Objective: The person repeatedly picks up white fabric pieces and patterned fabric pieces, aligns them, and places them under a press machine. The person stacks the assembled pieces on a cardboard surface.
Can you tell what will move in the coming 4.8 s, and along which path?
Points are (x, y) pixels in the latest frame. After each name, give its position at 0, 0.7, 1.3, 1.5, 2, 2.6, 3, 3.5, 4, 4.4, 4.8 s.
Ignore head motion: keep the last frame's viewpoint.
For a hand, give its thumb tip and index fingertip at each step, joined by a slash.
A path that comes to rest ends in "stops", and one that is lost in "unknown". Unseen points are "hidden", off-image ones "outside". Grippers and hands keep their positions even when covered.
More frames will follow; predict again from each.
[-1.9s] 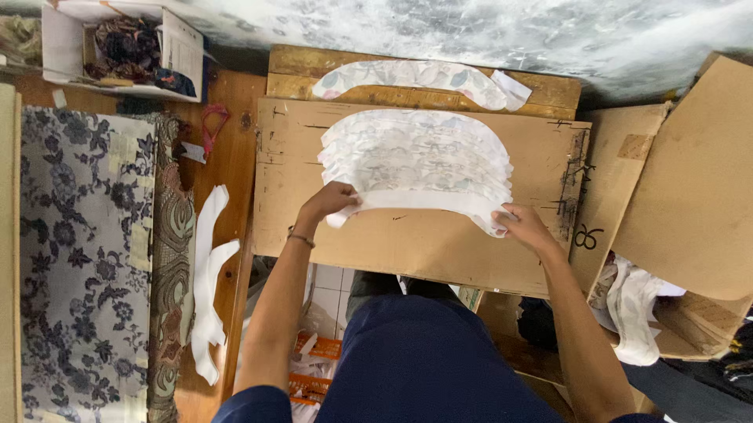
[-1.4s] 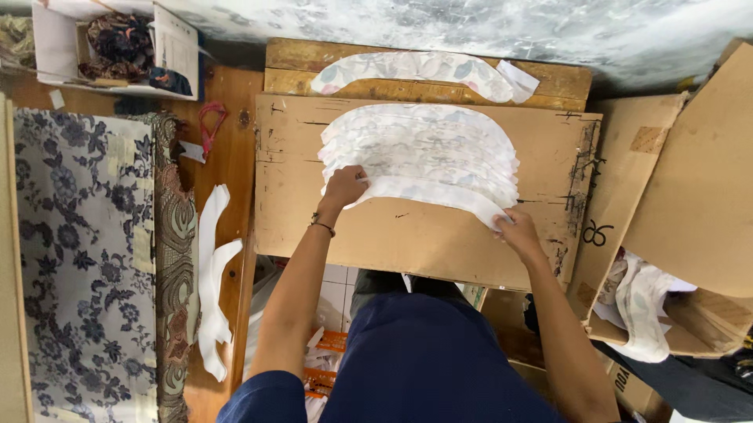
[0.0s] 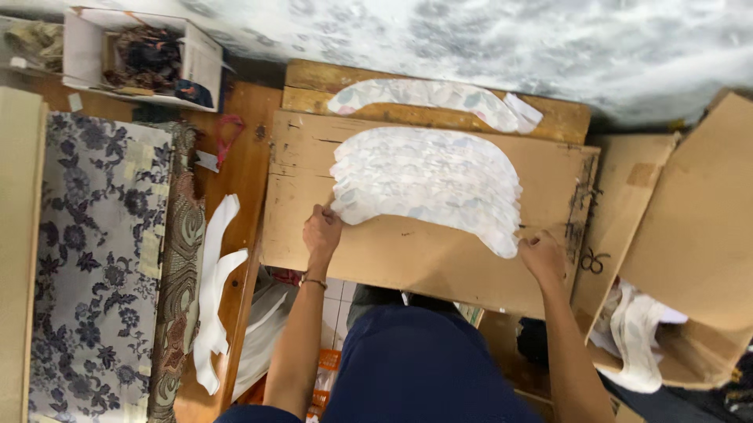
floral patterned curved fabric strip: (426, 93) (410, 80) (409, 82) (410, 80) (413, 78) (507, 47) (679, 78) (601, 219) (422, 249) (417, 256) (432, 212)
left hand: (336, 215)/(328, 216) (289, 235)/(284, 238) (296, 143)/(292, 144) (318, 106)/(314, 98) (331, 93)/(332, 97) (316, 85)/(318, 91) (458, 115)/(460, 88) (640, 221)/(674, 195) (356, 207)/(370, 208) (351, 250)/(354, 245) (362, 212)/(358, 206)
right hand: (521, 239)/(531, 243) (334, 96)/(334, 88) (343, 94)/(338, 90) (346, 96)/(340, 91) (346, 94)/(342, 89) (551, 42)/(561, 37) outside (682, 239)/(706, 199) (470, 301)/(468, 302) (491, 263)/(490, 252) (503, 222)/(500, 220)

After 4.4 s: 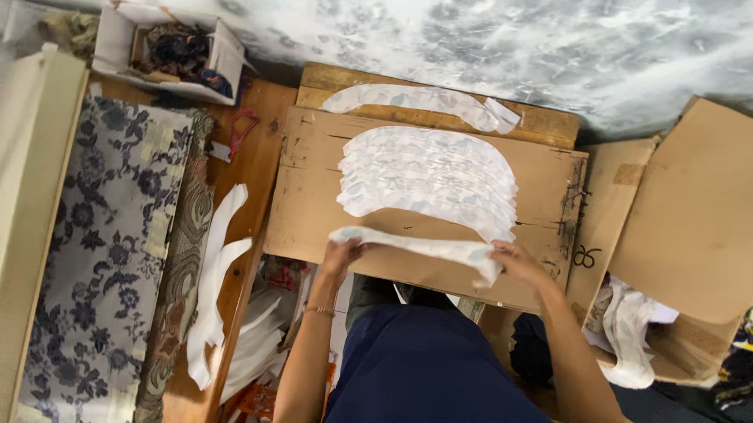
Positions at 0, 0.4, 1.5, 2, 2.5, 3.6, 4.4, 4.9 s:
floral patterned curved fabric strip: (419, 246) (435, 205) (421, 199) stops
white curved fabric strip: hidden hidden hidden (185, 320) (185, 320) (175, 292) (308, 209) (431, 228)
left hand: (356, 238)/(358, 235) (368, 202)/(365, 199) (257, 276)/(255, 280) (207, 346)/(197, 349) (202, 340)/(206, 339) (159, 316)/(163, 331) (245, 267)/(242, 274) (356, 217)/(355, 220)
right hand: (489, 255)/(488, 247) (501, 218)/(498, 217) (454, 247)/(467, 234) (268, 269)/(267, 257) (257, 289)/(257, 278) (192, 272)/(196, 275) (361, 179)/(367, 172) (504, 251)/(506, 247)

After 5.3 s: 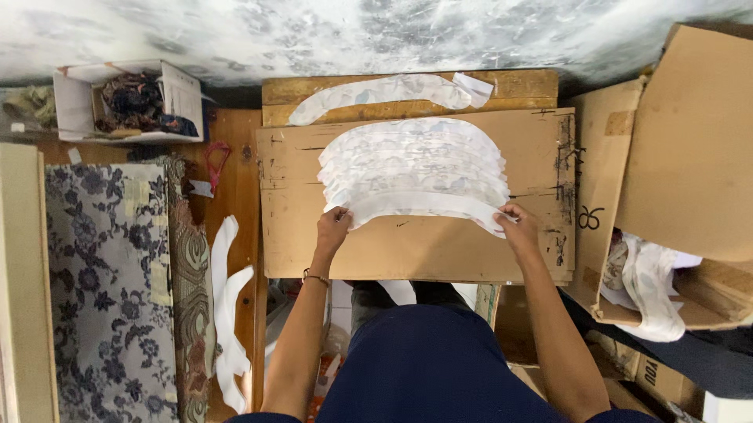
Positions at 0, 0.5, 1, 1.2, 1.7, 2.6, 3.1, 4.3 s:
floral patterned curved fabric strip: (382, 89) (382, 89) (382, 89) (382, 89) (382, 89) (373, 85) (365, 81) (431, 251)
left hand: (351, 212)/(350, 213) (353, 211)/(350, 212) (346, 215)/(343, 212) (343, 215)/(339, 212) (329, 225)/(322, 224) (278, 246)/(274, 242) (290, 228)/(287, 225) (353, 247)/(360, 242)
right hand: (495, 213)/(497, 211) (498, 213)/(500, 214) (507, 218)/(519, 205) (509, 224)/(520, 212) (523, 232)/(533, 228) (449, 89)/(461, 77) (447, 82)/(452, 81) (522, 264)/(528, 265)

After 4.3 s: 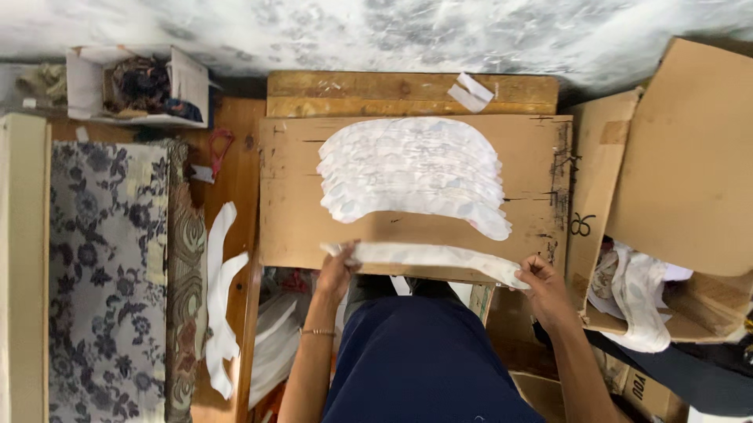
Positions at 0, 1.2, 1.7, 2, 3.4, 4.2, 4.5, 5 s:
floral patterned curved fabric strip: (426, 254) (416, 204) (406, 195) stops
white curved fabric strip: hidden hidden hidden hidden (188, 328) (213, 314) (213, 313) (147, 223)
left hand: (350, 246)/(357, 241) (348, 213)/(341, 209) (326, 235)/(317, 235) (287, 291)/(280, 292) (181, 348)/(192, 346) (218, 344)/(208, 352) (227, 337)/(221, 337) (235, 323)/(242, 326)
right hand: (516, 272)/(522, 273) (499, 230)/(496, 228) (515, 240)/(518, 241) (478, 230)/(482, 227) (192, 322)/(209, 327) (223, 320)/(225, 323) (219, 324)/(223, 327) (138, 187)/(150, 188)

